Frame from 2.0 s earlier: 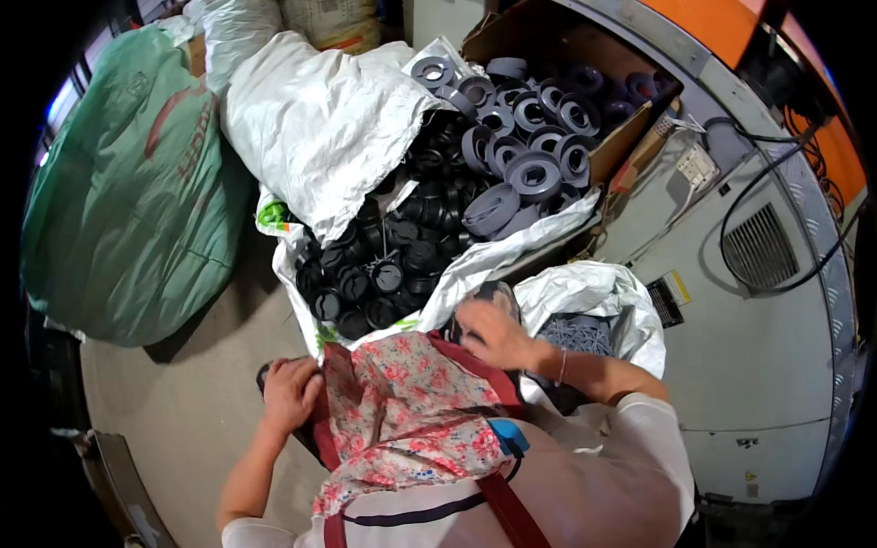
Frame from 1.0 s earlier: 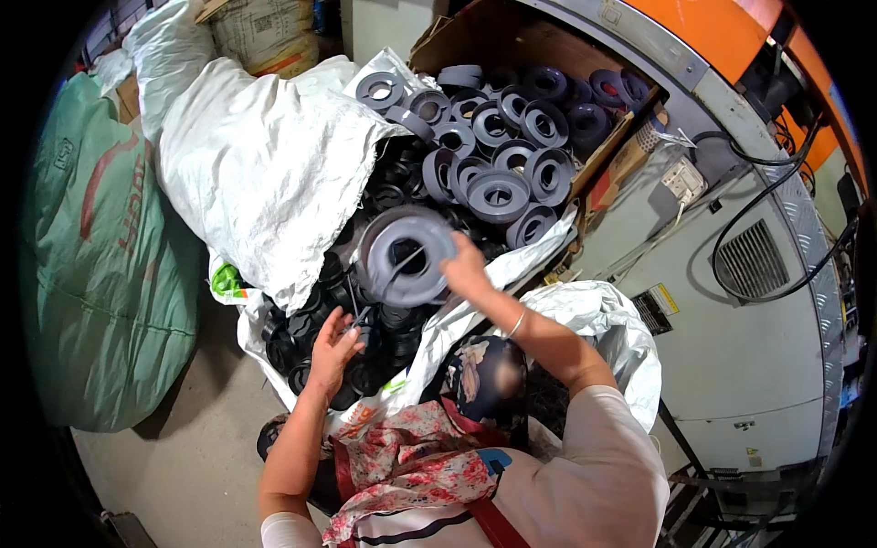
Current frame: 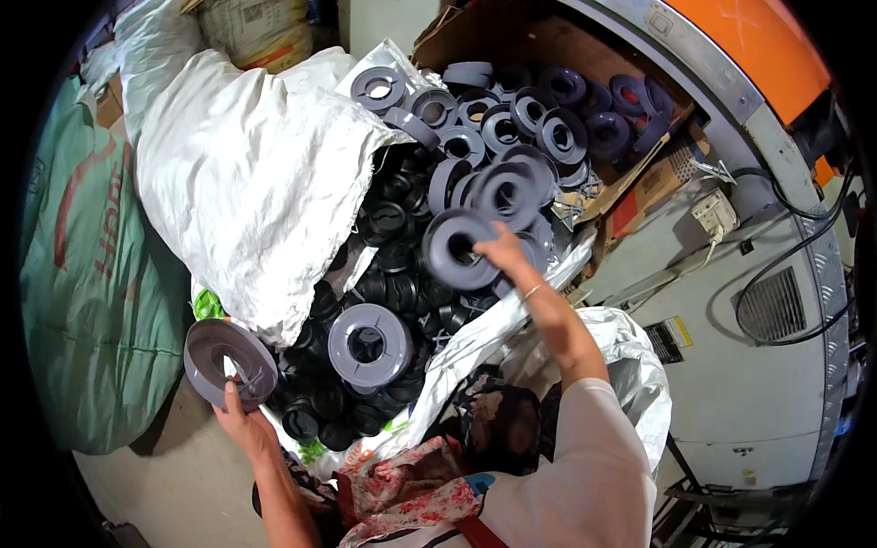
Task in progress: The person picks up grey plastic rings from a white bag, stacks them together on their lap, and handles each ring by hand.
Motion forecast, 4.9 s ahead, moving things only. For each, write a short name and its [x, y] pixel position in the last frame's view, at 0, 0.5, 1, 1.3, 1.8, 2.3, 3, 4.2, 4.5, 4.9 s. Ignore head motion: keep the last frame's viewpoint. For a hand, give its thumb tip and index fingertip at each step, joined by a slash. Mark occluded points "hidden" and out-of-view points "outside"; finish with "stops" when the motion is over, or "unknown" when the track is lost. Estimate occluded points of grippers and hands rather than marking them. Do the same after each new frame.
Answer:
grey plastic ring: [230, 364] [270, 347] [310, 353] [316, 346] [298, 345] [297, 355] [296, 356] [288, 353] [287, 348] [276, 346]
left hand: [226, 386]/[216, 370] [303, 376]/[255, 353] [329, 399]/[285, 370] [336, 392]/[293, 362] [316, 373]/[279, 356] [321, 391]/[280, 376] [316, 389]/[280, 374] [310, 390]/[268, 380] [312, 378]/[272, 368] [312, 354]/[264, 337]
right hand: [477, 247]/[493, 222] [468, 200]/[480, 196] [538, 173]/[570, 169] [520, 187]/[533, 179] [446, 275]/[451, 232] [462, 149]/[490, 130] [453, 214]/[463, 183] [473, 174]/[503, 161] [461, 184]/[464, 174] [438, 226]/[447, 208]

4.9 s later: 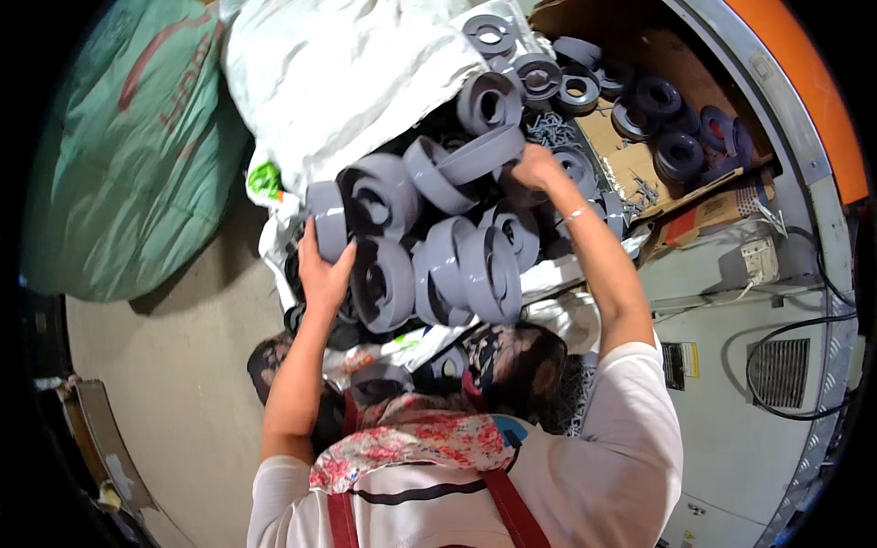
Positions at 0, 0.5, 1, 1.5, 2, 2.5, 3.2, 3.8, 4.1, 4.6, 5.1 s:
grey plastic ring: [326, 221] [295, 255] [273, 285] [254, 286] [225, 296] [215, 313] [249, 318] [277, 333] [275, 326] [294, 322] [299, 351]
grey plastic ring: [382, 284] [382, 284] [382, 284] [382, 284] [382, 284] [382, 284] [382, 284] [382, 284] [382, 284] [371, 278] [313, 282]
grey plastic ring: [491, 275] [486, 218] [450, 267] stops
grey plastic ring: [444, 370] [444, 370] [442, 374] [448, 384] [436, 138] hidden hidden hidden hidden hidden hidden
grey plastic ring: [381, 384] [381, 384] [381, 384] [381, 384] [381, 384] [434, 218] hidden hidden hidden hidden hidden
black plastic cap: hidden hidden hidden hidden hidden hidden [305, 292] [306, 320] [308, 307] [300, 312] [300, 329]
left hand: [351, 247]/[310, 219] [343, 259]/[297, 232] [316, 295]/[274, 265] [301, 291]/[269, 266] [273, 291]/[248, 268] [249, 298]/[242, 289] [273, 311]/[276, 298] [278, 323]/[296, 311] [292, 332]/[302, 306] [338, 346]/[309, 300] [291, 300]/[306, 284]
right hand: [505, 169]/[516, 157] [464, 260]/[487, 198] [465, 363]/[471, 360] [492, 354]/[491, 354] [421, 387]/[436, 376] [495, 252]/[492, 264] [317, 315]/[322, 259] [344, 334]/[296, 305] [301, 309]/[331, 292] [381, 250]/[382, 237] [368, 228]/[376, 226]

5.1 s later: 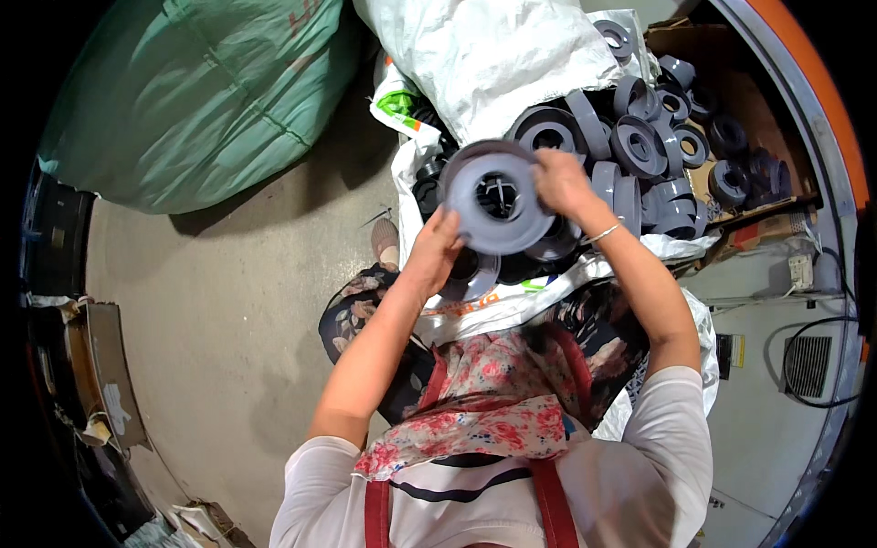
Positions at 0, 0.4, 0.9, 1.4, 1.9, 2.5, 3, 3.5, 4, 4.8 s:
grey plastic ring: [496, 196] [411, 199] [459, 190] [485, 215] [447, 205] [438, 199] stops
grey plastic ring: [552, 233] [552, 233] [552, 233] [552, 233] [542, 222] [512, 176] [425, 167] [444, 166] [486, 194] [496, 204]
black plastic cap: hidden hidden [469, 186] [493, 218] [445, 203] [435, 197] stops
black plastic cap: hidden hidden hidden hidden hidden hidden [526, 186] [516, 177] [495, 191] [503, 207]
left hand: [452, 213]/[455, 206] [409, 196]/[403, 195] [441, 201]/[446, 192] [463, 221]/[471, 207] [475, 249]/[457, 203] [457, 177]/[475, 176] [421, 173]/[415, 167] [449, 181]/[437, 173] [462, 193]/[470, 190] [469, 197]/[481, 197]
right hand: [534, 167]/[537, 169] [484, 201]/[482, 197] [467, 214]/[480, 161] [500, 243]/[478, 193] [553, 253]/[543, 223] [563, 143]/[531, 154] [528, 202]/[529, 182] [526, 163]/[525, 155] [492, 225]/[496, 164] [514, 233]/[488, 182]

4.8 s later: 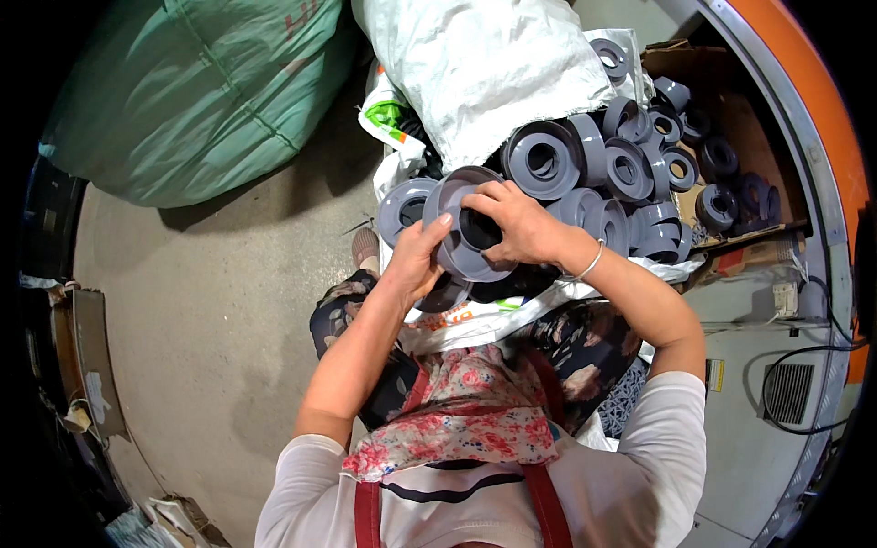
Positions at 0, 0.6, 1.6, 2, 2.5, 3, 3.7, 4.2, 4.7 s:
grey plastic ring: [473, 223] [430, 210] [442, 197] stops
grey plastic ring: [541, 160] [544, 156] [452, 147] [510, 179] [519, 191] [501, 128] [504, 137] stops
grey plastic ring: hidden hidden [560, 137] [560, 137] [560, 137] [555, 139] [524, 148] [495, 134] [549, 164]
black plastic cap: [480, 226] [436, 203] hidden hidden hidden hidden hidden hidden hidden
black plastic cap: hidden hidden [514, 171] [514, 190] [520, 196] [474, 126] hidden hidden [486, 140]
black plastic cap: hidden hidden hidden hidden hidden hidden hidden [554, 141] [556, 167]
left hand: [446, 215]/[459, 215] [473, 255]/[453, 210] [448, 163]/[442, 158] [479, 182]/[486, 179] [493, 194]/[496, 185] [507, 186]/[481, 124] [514, 136]/[515, 141] [498, 133]/[493, 134] [528, 156]/[529, 157]
right hand: [490, 253]/[466, 201] [518, 198]/[535, 156] [515, 177]/[516, 172] [515, 178]/[522, 162] [519, 223]/[510, 169] [522, 161]/[542, 146] [552, 158]/[548, 147] [549, 159]/[560, 145] [555, 196]/[555, 138]

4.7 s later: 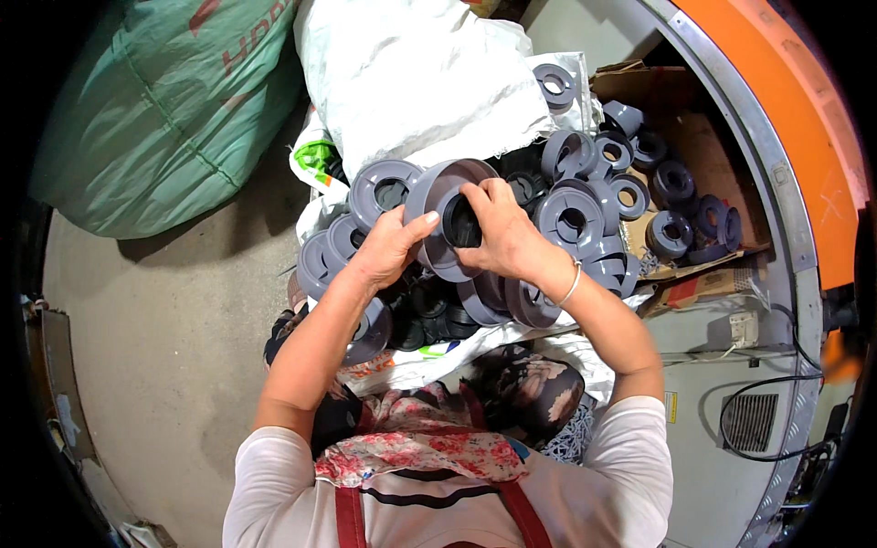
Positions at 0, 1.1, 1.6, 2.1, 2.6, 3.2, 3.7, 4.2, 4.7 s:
grey plastic ring: [454, 219] [393, 189] stops
grey plastic ring: [570, 221] [569, 220] [495, 229] [439, 195] [448, 209] [474, 230] [463, 217] [407, 169] [406, 176]
grey plastic ring: hidden hidden [575, 209] [575, 209] [575, 209] [575, 209] [575, 209] [576, 209] [468, 207]
black plastic cap: [463, 221] [405, 181] [404, 183] [404, 183] [404, 183] [404, 183] [404, 183] hidden hidden
black plastic cap: hidden hidden hidden [511, 196] [501, 191] [486, 231] [483, 218] [423, 157] hidden
left hand: [432, 210]/[440, 208] [423, 242]/[415, 187] [466, 252]/[482, 206] [451, 204]/[440, 187] [455, 216]/[450, 205] [456, 233]/[464, 221] [475, 244]/[466, 214] [441, 213]/[434, 164] [456, 201]/[455, 202]
right hand: [468, 248]/[468, 186] [562, 208]/[585, 182] [506, 176]/[517, 185] [516, 198]/[526, 163] [495, 212]/[510, 164] [502, 260]/[471, 222] [478, 232]/[493, 202] [554, 234]/[566, 208] [506, 208]/[520, 171]

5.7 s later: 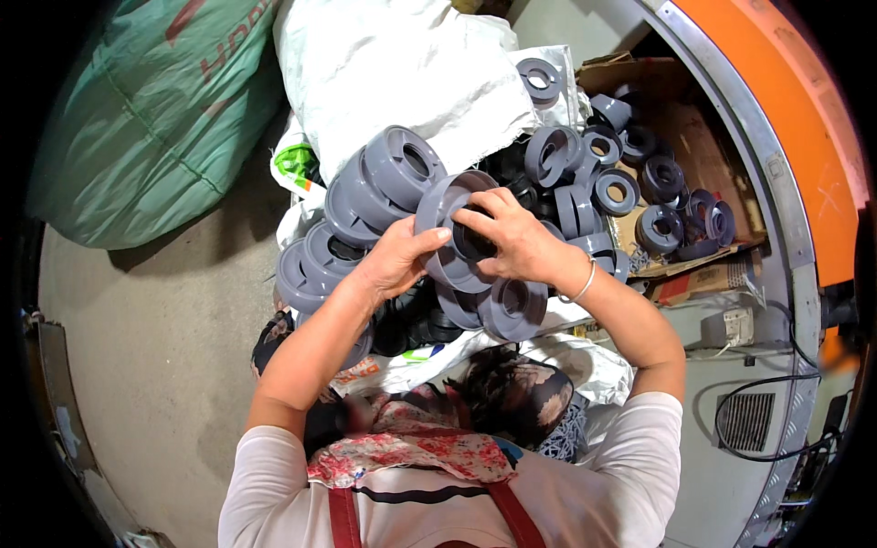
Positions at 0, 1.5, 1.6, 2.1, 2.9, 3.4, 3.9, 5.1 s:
grey plastic ring: [462, 230] [463, 255] [462, 254] [465, 243] [484, 245] [476, 260] [473, 270] [482, 257]
black plastic cap: [474, 234] [473, 267] [471, 268] [481, 240] hidden hidden [493, 269] [491, 260]
left hand: [446, 230]/[459, 220] [456, 245]/[463, 243] [456, 241]/[465, 240] [474, 270]/[472, 247] [487, 302]/[476, 227] [477, 286]/[477, 274] [482, 302]/[482, 276] [477, 291]/[468, 265]
right hand: [486, 260]/[459, 215] [487, 288]/[468, 247] [484, 286]/[468, 246] [470, 273]/[484, 218] [499, 234]/[484, 225] [471, 297]/[493, 245] [476, 291]/[490, 254] [476, 288]/[503, 235]

